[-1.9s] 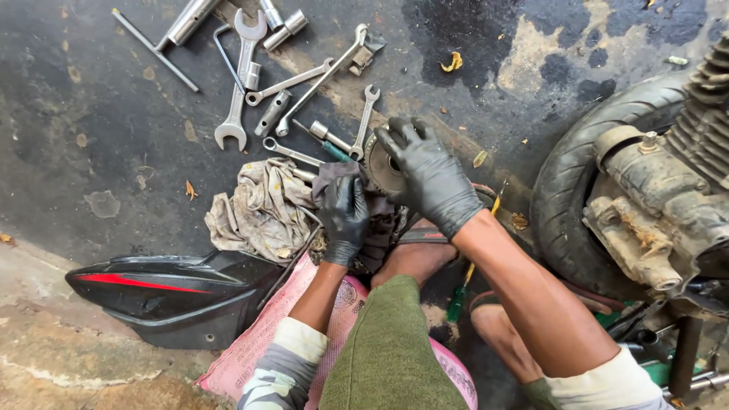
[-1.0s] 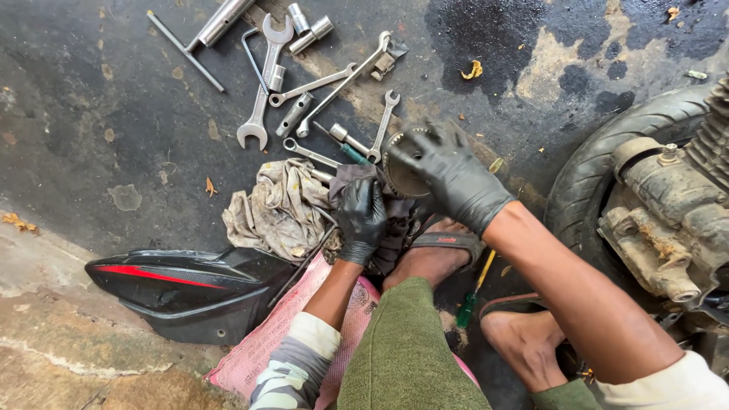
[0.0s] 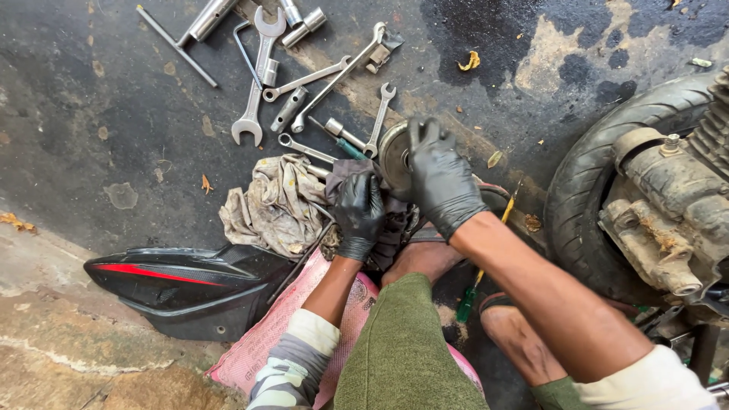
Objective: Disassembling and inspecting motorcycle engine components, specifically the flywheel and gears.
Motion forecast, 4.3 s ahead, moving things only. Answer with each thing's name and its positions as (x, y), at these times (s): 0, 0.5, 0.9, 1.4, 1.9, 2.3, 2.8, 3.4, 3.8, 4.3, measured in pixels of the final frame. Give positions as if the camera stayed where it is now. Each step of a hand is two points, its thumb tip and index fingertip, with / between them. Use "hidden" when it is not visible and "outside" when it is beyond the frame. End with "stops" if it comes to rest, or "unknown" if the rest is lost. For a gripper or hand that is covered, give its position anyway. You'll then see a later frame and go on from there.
right hand: (397, 201)/(416, 114) (418, 175)/(377, 145) (386, 188)/(423, 114) (406, 198)/(389, 130) (396, 196)/(409, 119) (391, 192)/(417, 117) (419, 167)/(376, 140) (413, 171)/(382, 135) (395, 207)/(405, 118) (425, 157)/(382, 144)

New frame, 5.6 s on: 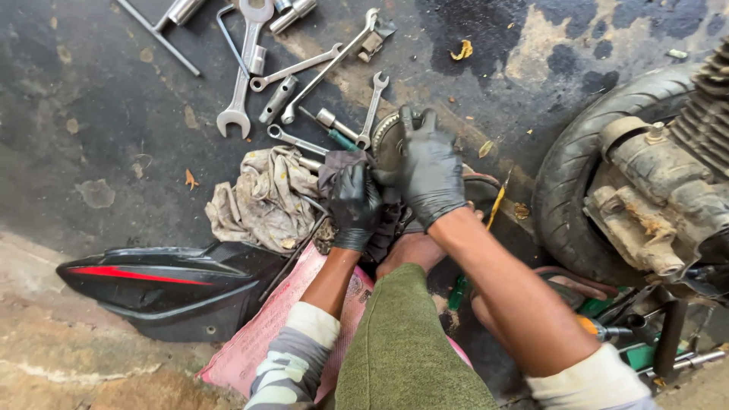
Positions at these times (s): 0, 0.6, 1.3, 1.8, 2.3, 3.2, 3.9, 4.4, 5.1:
round toothed metal gear: (404, 145) (405, 148) (406, 146) (470, 137) (475, 140) (470, 141) (407, 151) stops
left hand: (367, 176)/(363, 163) (368, 170)/(364, 162) (369, 169)/(366, 163) (364, 171)/(363, 168) (410, 156)/(416, 141) (405, 160)/(410, 147) (344, 169)/(344, 159) stops
right hand: (389, 174)/(407, 99) (383, 192)/(401, 112) (407, 172)/(369, 139) (442, 167)/(475, 96) (456, 151)/(467, 106) (445, 182)/(464, 102) (399, 200)/(395, 110) (399, 188)/(387, 115) (410, 175)/(382, 120)

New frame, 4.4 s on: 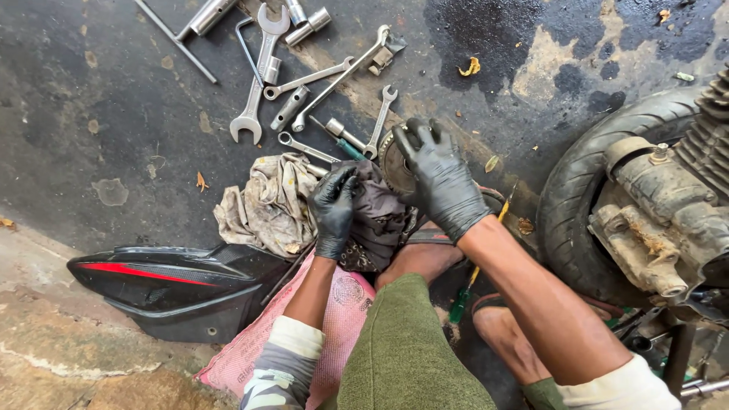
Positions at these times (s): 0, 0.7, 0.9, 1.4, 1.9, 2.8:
left hand: (352, 180)/(353, 168) (352, 178)/(354, 167) (353, 176)/(353, 166) (350, 176)/(352, 166) (359, 169)/(366, 160) (397, 178)/(417, 163)
right hand: (405, 197)/(396, 126) (416, 185)/(391, 131) (414, 184)/(388, 132) (419, 189)/(445, 112) (408, 201)/(407, 126) (430, 159)/(404, 157)

